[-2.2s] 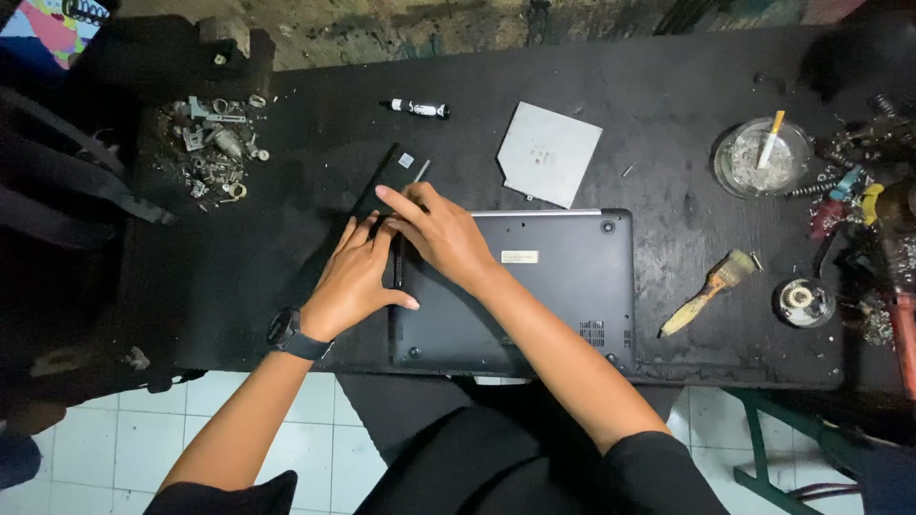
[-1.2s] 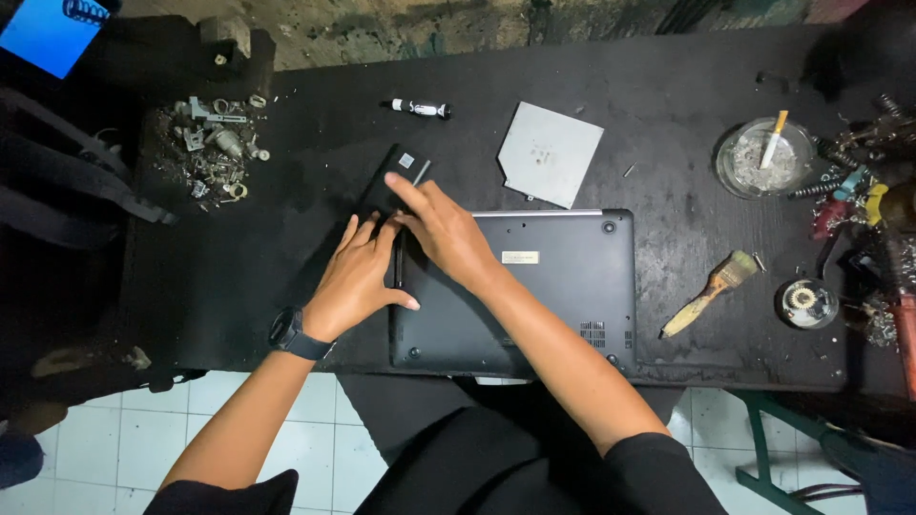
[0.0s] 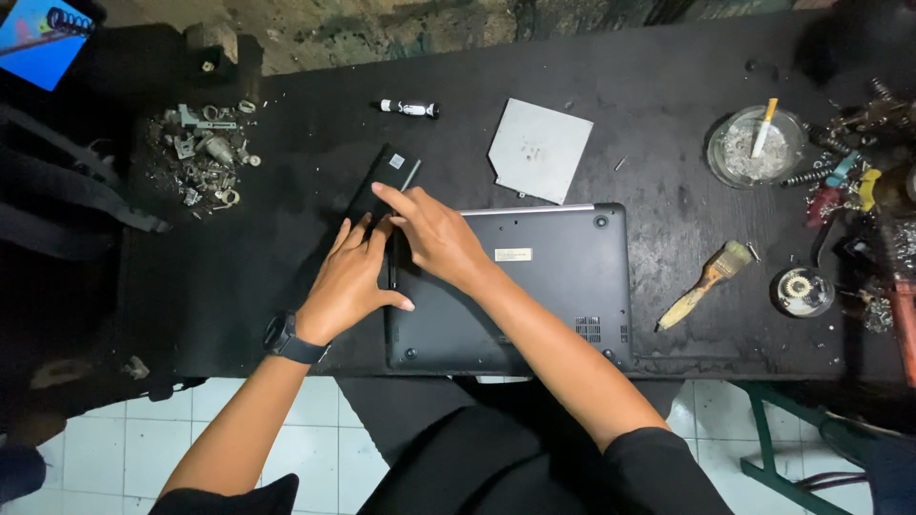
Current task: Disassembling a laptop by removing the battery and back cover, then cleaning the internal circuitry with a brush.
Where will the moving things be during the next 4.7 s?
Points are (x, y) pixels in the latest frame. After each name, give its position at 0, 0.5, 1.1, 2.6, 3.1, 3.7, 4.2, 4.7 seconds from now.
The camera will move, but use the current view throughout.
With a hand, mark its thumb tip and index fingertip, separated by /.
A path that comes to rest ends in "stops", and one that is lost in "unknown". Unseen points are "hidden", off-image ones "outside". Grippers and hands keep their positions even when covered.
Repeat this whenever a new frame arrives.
thin black screwdriver: (389, 212) (388, 209) hidden (543, 261) (522, 317) stops
left hand: (407, 309)/(387, 228) (405, 308)/(388, 228) (408, 310)/(388, 227) (409, 308)/(415, 230) stops
right hand: (400, 219)/(376, 183) (395, 218)/(375, 178) (403, 218)/(381, 180) (525, 282)/(579, 234) (507, 325)/(510, 317) (511, 323)/(506, 320) (508, 327)/(504, 328) (511, 323)/(508, 320)

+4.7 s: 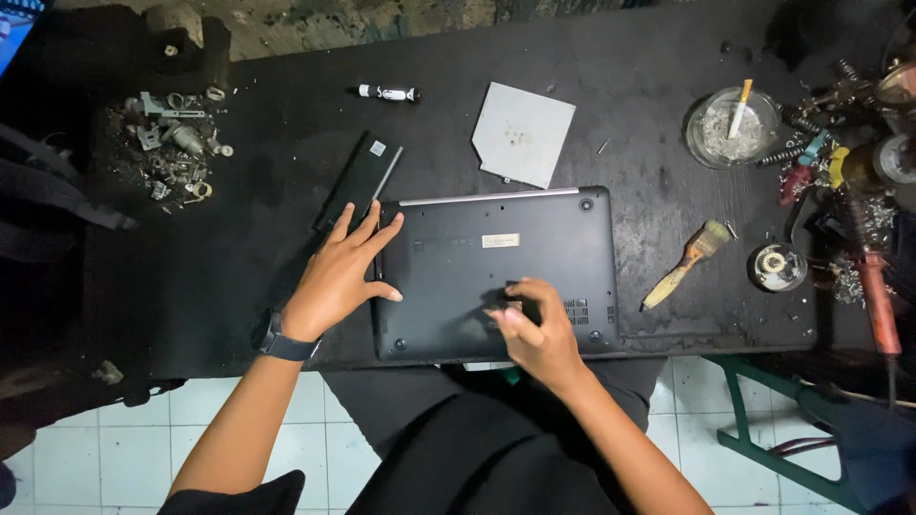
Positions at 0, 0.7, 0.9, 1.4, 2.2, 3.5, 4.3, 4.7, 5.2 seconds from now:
thin black screwdriver: (514, 303) (499, 305) (543, 294) (684, 334) (638, 350) (583, 351) (567, 362) (568, 355) (559, 361)
right hand: (500, 309)/(499, 305) (492, 312)/(487, 307) (513, 307)/(576, 267) (650, 324)/(752, 338) (615, 348)/(674, 347) (572, 354)/(613, 345) (557, 360)/(579, 367) (559, 353)/(578, 352) (542, 364)/(587, 366)

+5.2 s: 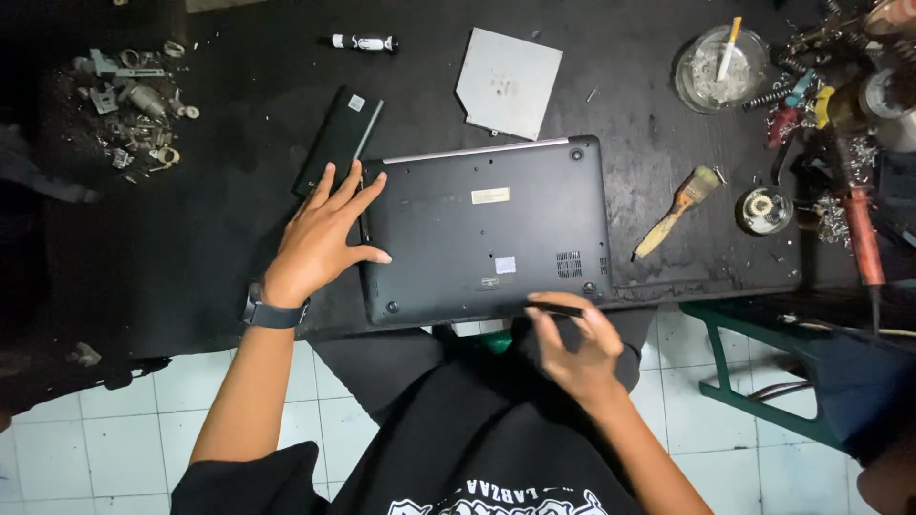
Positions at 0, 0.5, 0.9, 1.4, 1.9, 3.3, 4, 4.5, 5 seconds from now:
thin black screwdriver: (555, 308) (469, 308) (462, 315) (461, 312) (400, 313) (369, 317) (674, 226) (633, 243) (634, 238)
right hand: (538, 313)/(585, 308) (466, 313)/(461, 312) (475, 312)/(453, 322) (473, 314)/(450, 318) (395, 319)/(391, 306) (374, 326)/(344, 332) (643, 224)/(741, 214) (610, 244)/(663, 229) (604, 244)/(656, 225)

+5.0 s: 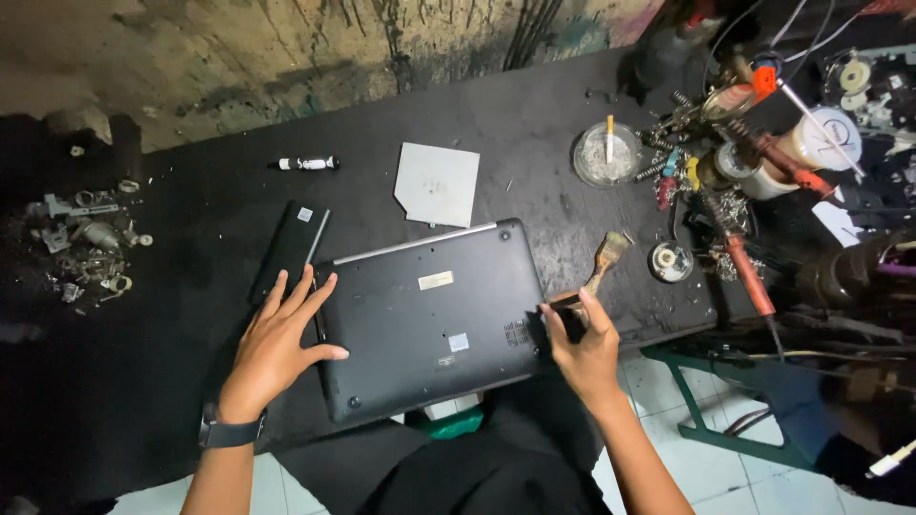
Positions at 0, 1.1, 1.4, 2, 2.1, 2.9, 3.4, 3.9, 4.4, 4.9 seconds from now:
thin black screwdriver: (564, 303) (557, 305) (561, 303) (364, 323) (330, 331) (309, 346) (312, 341) (326, 345) (546, 323) (517, 323)
left hand: (346, 356)/(336, 278) (343, 357)/(334, 279) (342, 356)/(334, 278) (335, 387)/(331, 285) (331, 387)/(332, 282) (332, 360)/(333, 282) (329, 347)/(335, 281) (331, 388)/(335, 279) (346, 344)/(324, 321) (340, 326)/(331, 321)
right hand: (542, 312)/(578, 291) (541, 310)/(580, 292) (545, 309)/(580, 289) (363, 339)/(377, 295) (337, 343)/(327, 311) (328, 359)/(281, 357) (328, 348)/(283, 353) (333, 348)/(312, 352) (533, 310)/(516, 295) (498, 316)/(489, 305)

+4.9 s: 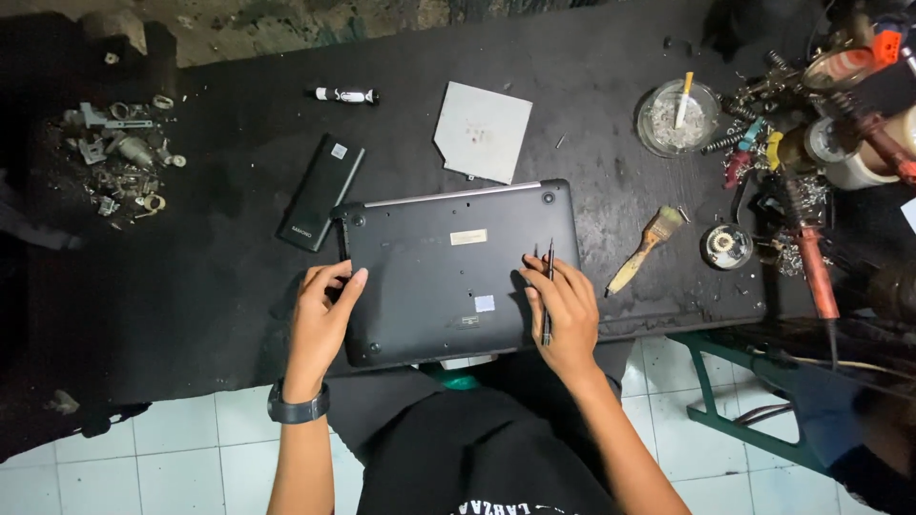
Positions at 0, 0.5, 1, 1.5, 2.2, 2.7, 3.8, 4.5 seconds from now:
thin black screwdriver: (548, 293) (584, 310) (670, 323) (635, 334) (633, 328) (634, 325) (484, 263) (477, 267)
black laptop back cover: (462, 273) (463, 279) (429, 104) outside outside outside hidden hidden
left hand: (364, 274)/(355, 267) (370, 280)/(354, 250) (291, 155)/(249, 124) outside outside outside (437, 292)/(435, 273) (435, 292)/(434, 276)
right hand: (528, 283)/(520, 271) (569, 285)/(550, 275) (674, 303)/(648, 292) (628, 317)/(609, 303) (626, 308)/(606, 298) (616, 307)/(612, 293) (481, 273)/(485, 259) (483, 277)/(483, 266)

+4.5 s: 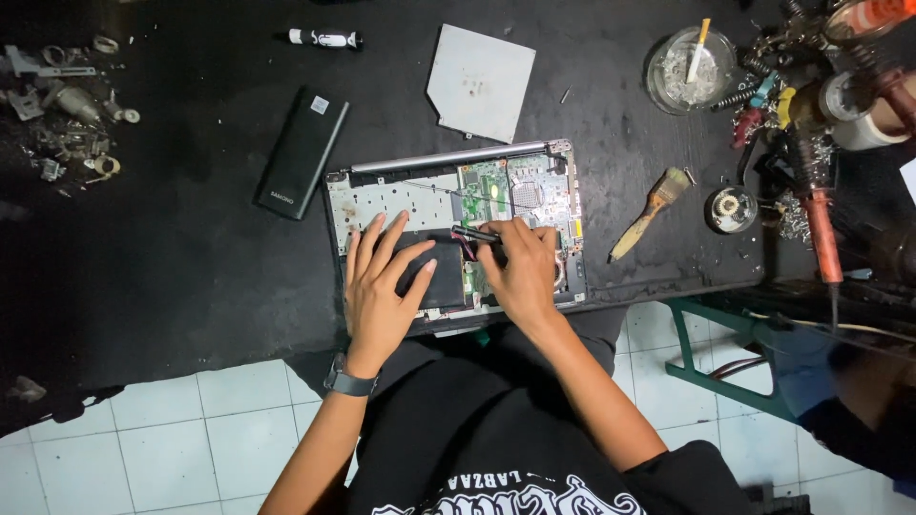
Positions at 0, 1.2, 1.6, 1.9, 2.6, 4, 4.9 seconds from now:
thin black screwdriver: (478, 235) (474, 234) (478, 253) (493, 244) (620, 228) (584, 196) (584, 196)
flat black laptop battery: (418, 273) (418, 273) (418, 273) (418, 273) (418, 280) (338, 237) (473, 267)
wooden-handled paintbrush: (650, 212) (650, 212) (650, 212) (650, 212) (650, 212) (671, 196) (560, 247)
left hand: (435, 262)/(434, 245) (436, 262)/(435, 245) (435, 263)/(435, 245) (415, 259)/(417, 234) (402, 240)/(401, 243) (337, 270)/(332, 237) (492, 331)/(489, 288)
right hand: (485, 245)/(484, 233) (485, 247)/(484, 236) (482, 254)/(484, 251) (490, 241)/(488, 236) (610, 219)/(579, 217) (676, 210)/(672, 217) (535, 243)/(569, 227)

